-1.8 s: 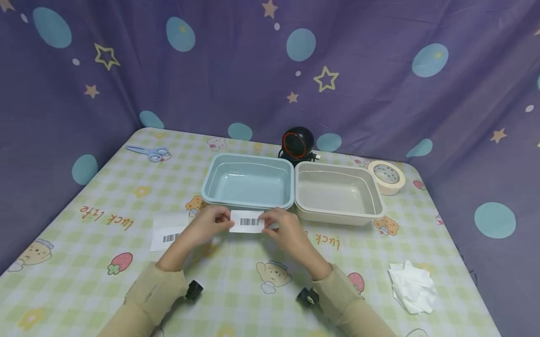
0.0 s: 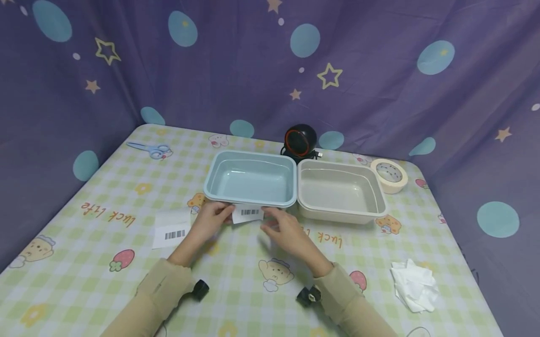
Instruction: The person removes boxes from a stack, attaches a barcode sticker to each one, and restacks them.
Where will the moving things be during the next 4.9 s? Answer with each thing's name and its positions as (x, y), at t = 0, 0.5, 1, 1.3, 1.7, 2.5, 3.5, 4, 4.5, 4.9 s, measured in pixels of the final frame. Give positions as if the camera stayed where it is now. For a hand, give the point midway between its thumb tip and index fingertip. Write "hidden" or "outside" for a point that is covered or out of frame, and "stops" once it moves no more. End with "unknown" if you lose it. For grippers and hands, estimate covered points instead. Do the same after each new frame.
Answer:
white barcode sticker: (248, 213) (245, 211) (246, 209) (247, 208) (244, 208) (248, 207) (249, 199) stops
left hand: (228, 210) (229, 211) (227, 211) (226, 211) (226, 212) (239, 215) (222, 203) (228, 207) (228, 206) (222, 204)
right hand: (255, 217) (243, 219) (250, 216) (252, 215) (241, 214) (245, 215) (258, 210) (248, 212) (257, 211) (252, 214)

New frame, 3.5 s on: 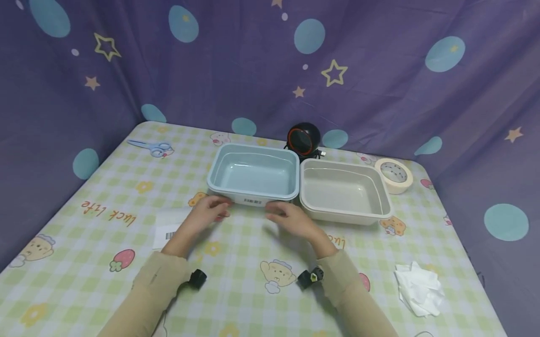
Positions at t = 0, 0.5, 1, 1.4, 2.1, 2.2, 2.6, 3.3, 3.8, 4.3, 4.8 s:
right hand: (259, 210) (250, 212) (259, 211) (254, 214) (246, 213) (250, 213) (258, 212) (255, 209) (250, 210) (249, 211) (254, 211)

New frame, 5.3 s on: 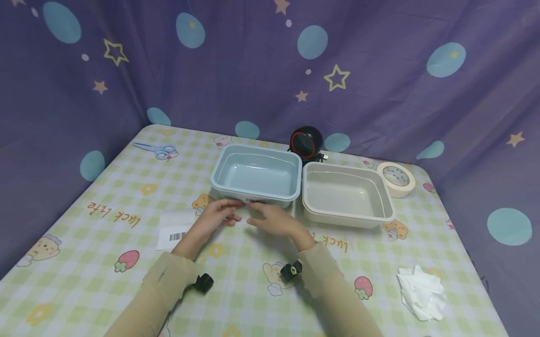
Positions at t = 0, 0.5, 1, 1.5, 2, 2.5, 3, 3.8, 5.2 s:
white barcode sticker: (175, 237) (175, 237) (175, 237) (175, 237) (175, 237) (175, 237) (184, 235) (215, 216) (255, 219)
glossy white sticker backing sheet: (176, 229) (176, 229) (176, 229) (176, 229) (176, 229) (176, 231) (182, 227) (212, 209) (256, 209)
left hand: (231, 206) (231, 205) (220, 203) (172, 197) (150, 220) (155, 222) (162, 217) (186, 194) (235, 201)
right hand: (241, 211) (262, 213) (258, 217) (250, 218) (248, 221) (247, 224) (248, 227) (247, 208) (263, 207)

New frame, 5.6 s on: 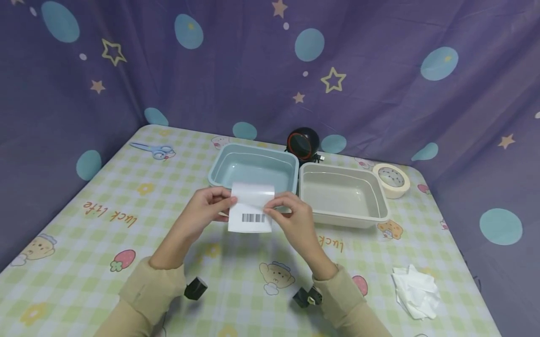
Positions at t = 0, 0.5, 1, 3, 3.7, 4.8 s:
white barcode sticker: (251, 219) (250, 216) (248, 214) (278, 222) (303, 225) (330, 235)
glossy white sticker backing sheet: (251, 207) (249, 205) (245, 203) hidden (181, 230) (181, 230)
right hand: (260, 209) (258, 210) (257, 211) (286, 215) (310, 219) (337, 229)

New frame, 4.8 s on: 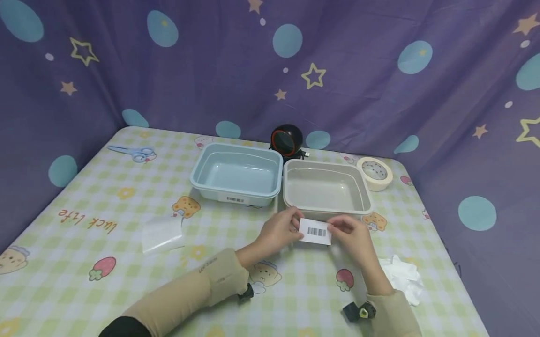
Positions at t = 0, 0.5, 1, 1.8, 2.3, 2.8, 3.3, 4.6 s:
white barcode sticker: (316, 231) (319, 232) (321, 229) (323, 223) (325, 222) (325, 221) (323, 221) (322, 216)
left hand: (297, 229) (299, 232) (302, 227) (304, 223) (306, 221) (308, 218) (306, 215) (305, 211)
right hand: (322, 225) (325, 225) (327, 222) (331, 217) (332, 215) stops

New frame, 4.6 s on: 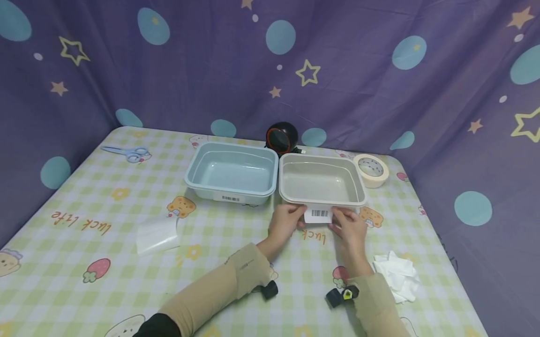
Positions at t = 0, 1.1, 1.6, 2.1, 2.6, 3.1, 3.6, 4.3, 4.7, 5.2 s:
right hand: (328, 209) (318, 210) (327, 212) (320, 213) (319, 208) (306, 208) (313, 207) (314, 206) (309, 206) (304, 208)

